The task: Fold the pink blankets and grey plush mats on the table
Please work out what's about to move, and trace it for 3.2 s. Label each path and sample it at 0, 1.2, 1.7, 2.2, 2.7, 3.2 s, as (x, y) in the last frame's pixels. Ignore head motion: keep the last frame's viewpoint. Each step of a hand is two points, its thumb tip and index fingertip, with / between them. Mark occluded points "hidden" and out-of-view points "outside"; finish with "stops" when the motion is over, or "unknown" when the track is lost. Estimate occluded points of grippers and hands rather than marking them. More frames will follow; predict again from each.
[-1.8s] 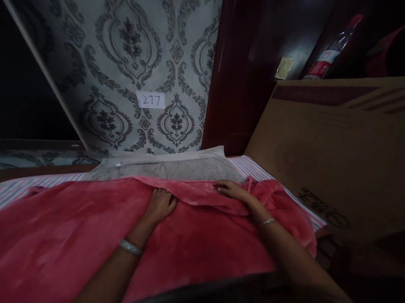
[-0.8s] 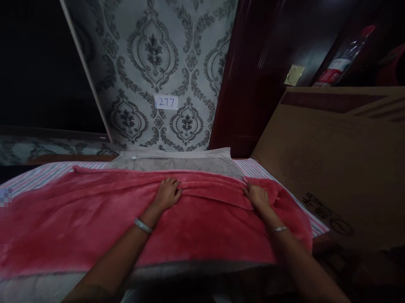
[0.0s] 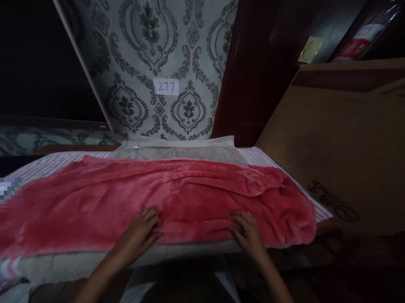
pink plush blanket: (171, 204) (172, 213) (174, 208) (172, 203) (170, 196) (176, 198)
left hand: (161, 231)/(160, 230) (107, 177)/(105, 175) (98, 168)/(102, 168) unknown
right hand: (230, 225)/(228, 222) (216, 230)/(213, 228) (212, 222)/(209, 222) (210, 216)/(207, 221) (257, 205)/(252, 205) (288, 173)/(284, 169)

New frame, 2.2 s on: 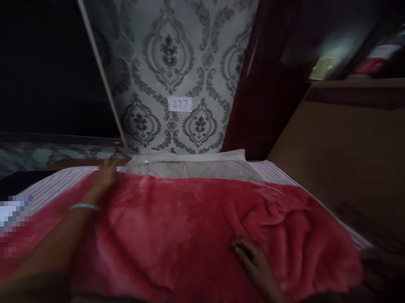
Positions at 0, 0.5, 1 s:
right hand: (235, 245)/(231, 250) (290, 233)/(281, 232) (316, 193)/(310, 188)

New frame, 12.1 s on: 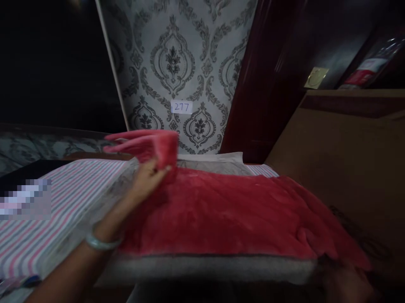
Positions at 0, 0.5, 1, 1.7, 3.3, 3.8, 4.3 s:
pink plush blanket: hidden (222, 210) (223, 211) (226, 213) (210, 198) (178, 211) (180, 211)

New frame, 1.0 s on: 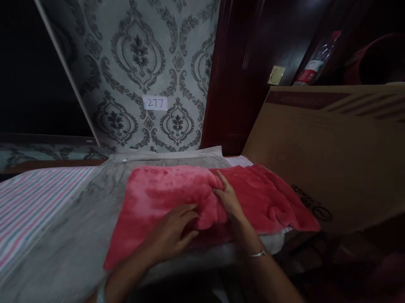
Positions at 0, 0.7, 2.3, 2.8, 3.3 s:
pink plush blanket: (202, 206) (207, 207) (189, 195) (157, 214) (161, 214)
left hand: (192, 230)/(197, 218) (132, 210)/(125, 203) unknown
right hand: (213, 193)/(214, 173) (216, 185)/(220, 174) (137, 226)/(129, 201) (145, 228)/(137, 219) (172, 217)/(173, 196)

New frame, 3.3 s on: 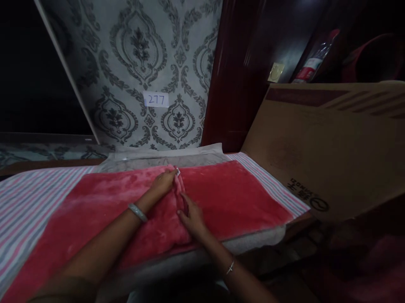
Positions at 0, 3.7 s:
pink plush blanket: (168, 210) (136, 224)
left hand: (178, 177)/(177, 176) (109, 194)/(98, 181)
right hand: (179, 213)/(179, 193) (155, 219)/(148, 202)

